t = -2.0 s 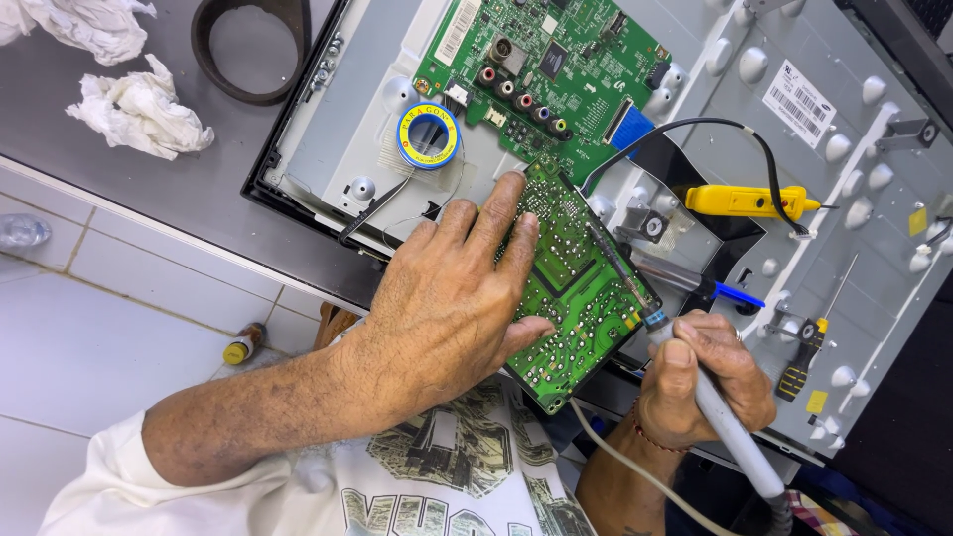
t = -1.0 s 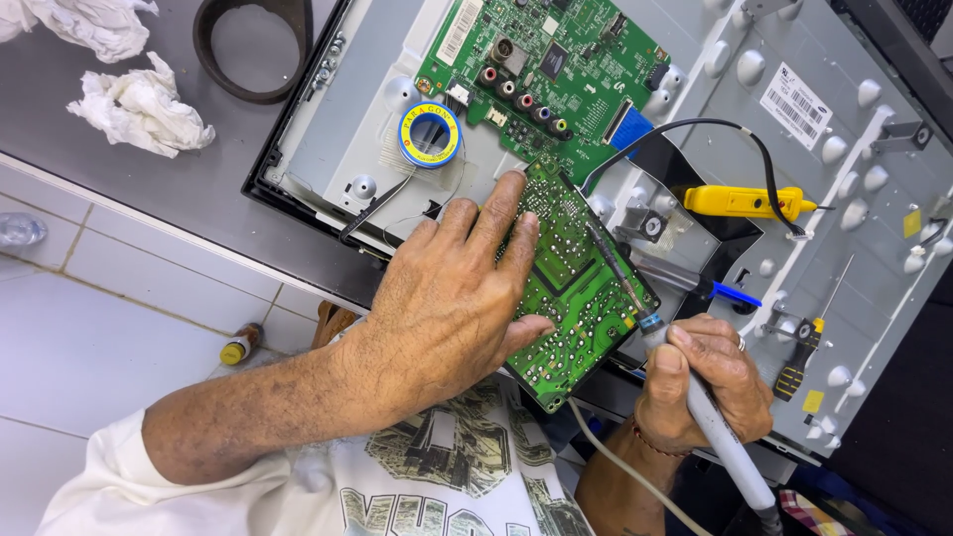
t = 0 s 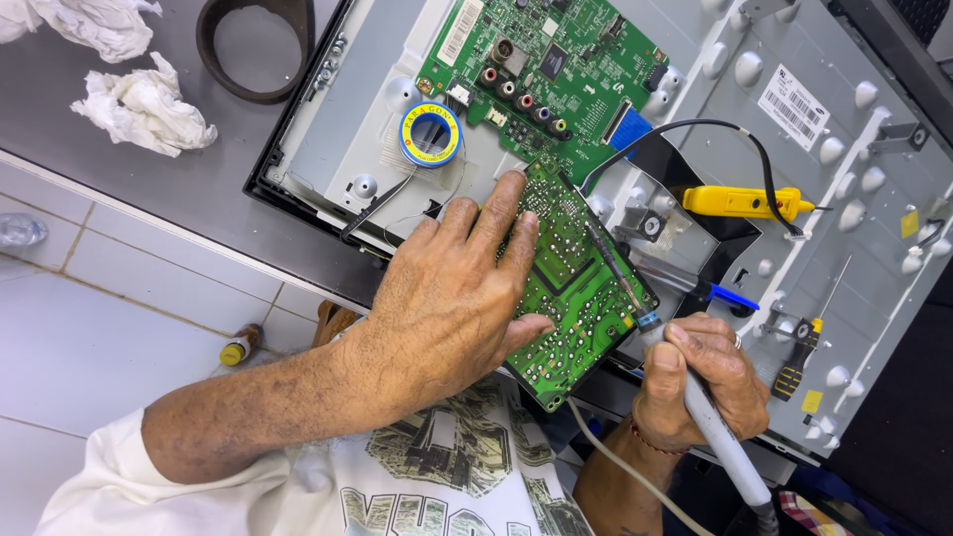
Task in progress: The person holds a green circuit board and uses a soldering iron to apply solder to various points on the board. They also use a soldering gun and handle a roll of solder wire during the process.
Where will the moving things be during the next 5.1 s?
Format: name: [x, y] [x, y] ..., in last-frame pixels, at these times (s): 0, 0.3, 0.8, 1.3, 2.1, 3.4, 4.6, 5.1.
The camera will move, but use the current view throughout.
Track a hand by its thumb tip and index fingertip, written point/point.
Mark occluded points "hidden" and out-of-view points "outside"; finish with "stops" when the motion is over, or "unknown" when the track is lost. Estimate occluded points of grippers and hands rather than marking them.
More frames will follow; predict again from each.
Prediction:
grey soldering iron: [679, 368] [680, 368] [681, 369] [685, 370] [684, 370] [714, 363] [771, 299] [773, 302]
right hand: [663, 347]/[671, 343] [661, 344]/[672, 341] [658, 341]/[672, 339] [669, 344]/[679, 342] [667, 342]/[677, 340] [696, 332]/[702, 330] [752, 273]/[749, 270] [753, 271]/[752, 278]

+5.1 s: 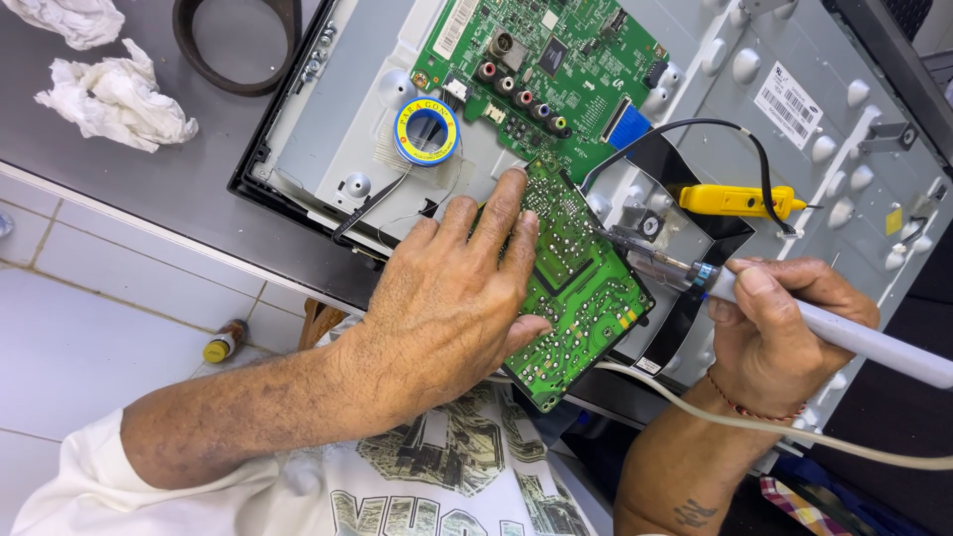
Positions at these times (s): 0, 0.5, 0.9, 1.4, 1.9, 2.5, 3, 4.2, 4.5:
grey soldering iron: [771, 304] [774, 308] [769, 304] [771, 307] [760, 376] [715, 396] [688, 383] [683, 376] [684, 389]
right hand: [752, 273]/[751, 279] [754, 283]/[753, 280] [748, 276]/[747, 277] [752, 279]/[753, 283] [764, 358]/[770, 361] [719, 382]/[718, 380] [687, 367]/[695, 363] [681, 360]/[690, 360] [681, 370]/[689, 374]

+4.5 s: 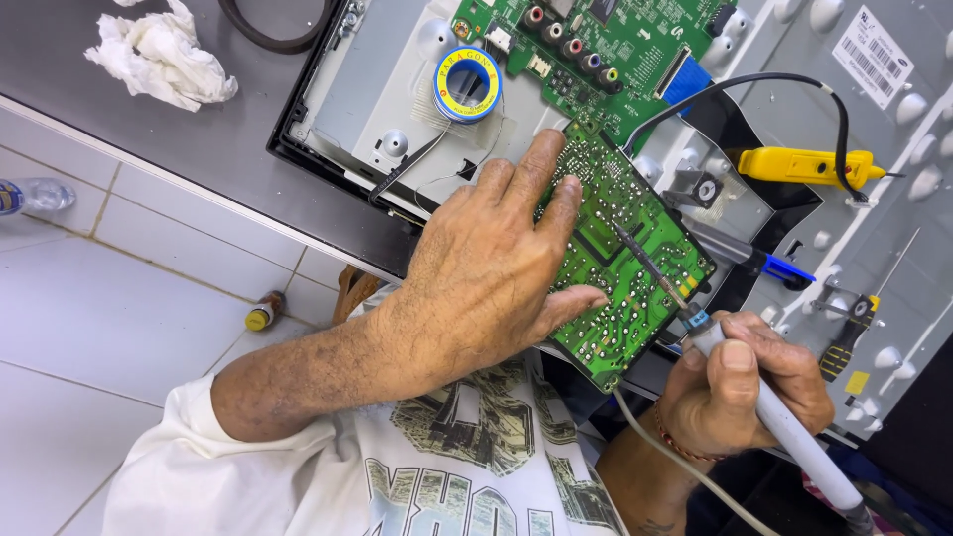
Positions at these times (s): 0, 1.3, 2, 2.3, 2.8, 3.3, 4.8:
right hand: [734, 347]/[742, 353] [720, 342]/[726, 334] [718, 345]/[721, 339] [719, 343]/[727, 339] [722, 342]/[721, 344] [718, 348]/[723, 342] [740, 344]/[741, 341]

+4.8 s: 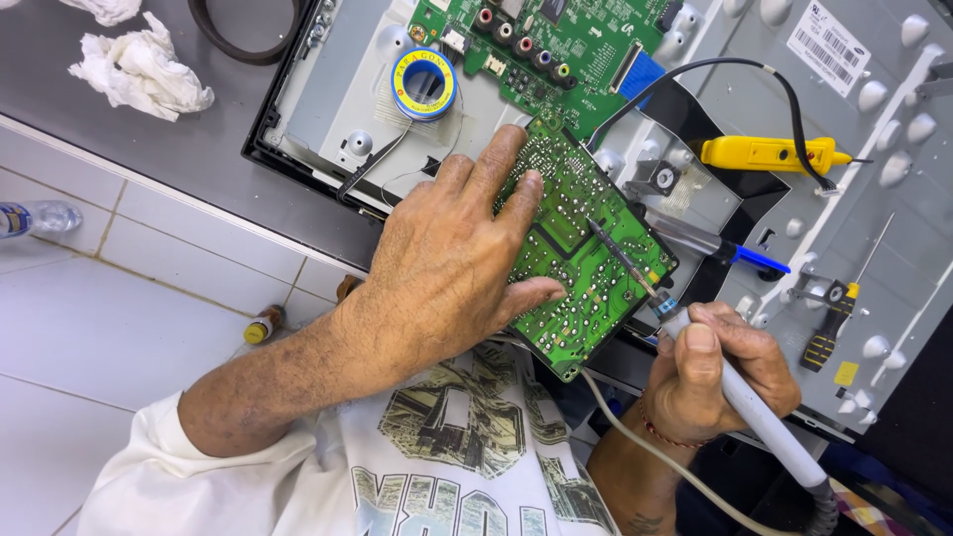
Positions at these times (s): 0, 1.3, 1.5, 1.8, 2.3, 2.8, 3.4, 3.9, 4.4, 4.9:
grey soldering iron: [704, 353] [699, 351] [703, 359] [699, 354] [695, 348] [691, 352] [685, 357] [678, 356] [687, 362] [684, 365]
right hand: [701, 328]/[704, 327] [693, 330]/[698, 323] [699, 339]/[707, 333] [694, 333]/[701, 329] [689, 327]/[698, 324] [683, 332]/[694, 325] [677, 336]/[684, 333] [669, 334]/[675, 330] [679, 341]/[690, 333] [677, 346]/[685, 340]

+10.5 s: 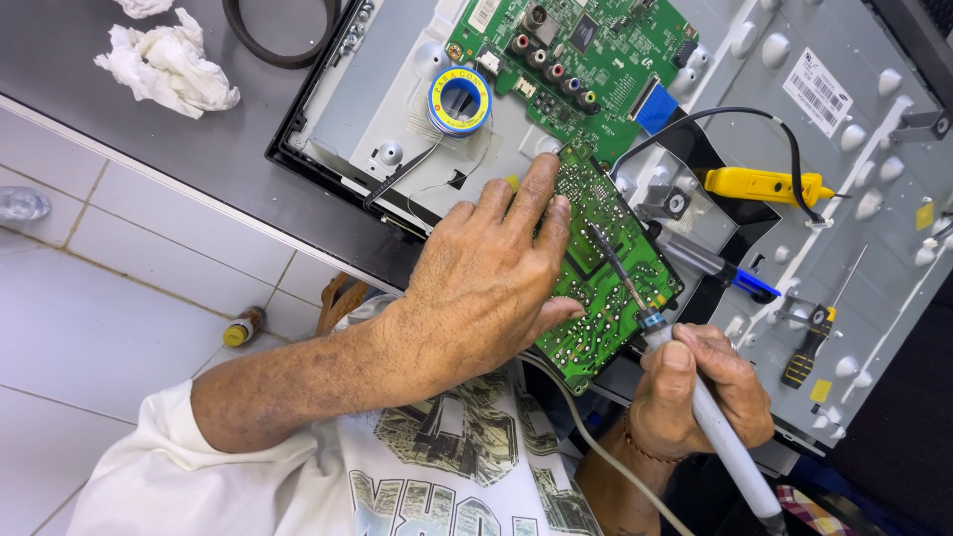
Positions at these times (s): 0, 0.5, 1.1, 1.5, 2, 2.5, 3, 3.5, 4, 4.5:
grey soldering iron: [683, 369] [683, 372] [681, 367] [698, 374] [706, 355] [724, 381] [752, 419] [744, 427] [731, 420] [738, 412]
green circuit board with solder joints: [581, 270] [581, 269] [581, 269] [583, 270] [585, 271] [587, 270] [607, 278] [614, 292] [599, 284] [593, 273]
left hand: [578, 313]/[554, 199] [578, 315]/[553, 202] [576, 315]/[554, 202] [578, 315]/[558, 201] [576, 313]/[562, 203] [582, 312]/[563, 205] [597, 316]/[567, 203] [601, 330]/[574, 224] [578, 332]/[565, 222] [572, 322]/[561, 214]
right hand: [676, 348]/[683, 344] [676, 354]/[682, 346] [677, 348]/[681, 342] [697, 356]/[704, 352] [704, 333]/[703, 334] [733, 363]/[727, 385] [766, 409]/[759, 411] [754, 419]/[738, 423] [745, 413]/[736, 415] [756, 409]/[746, 409]

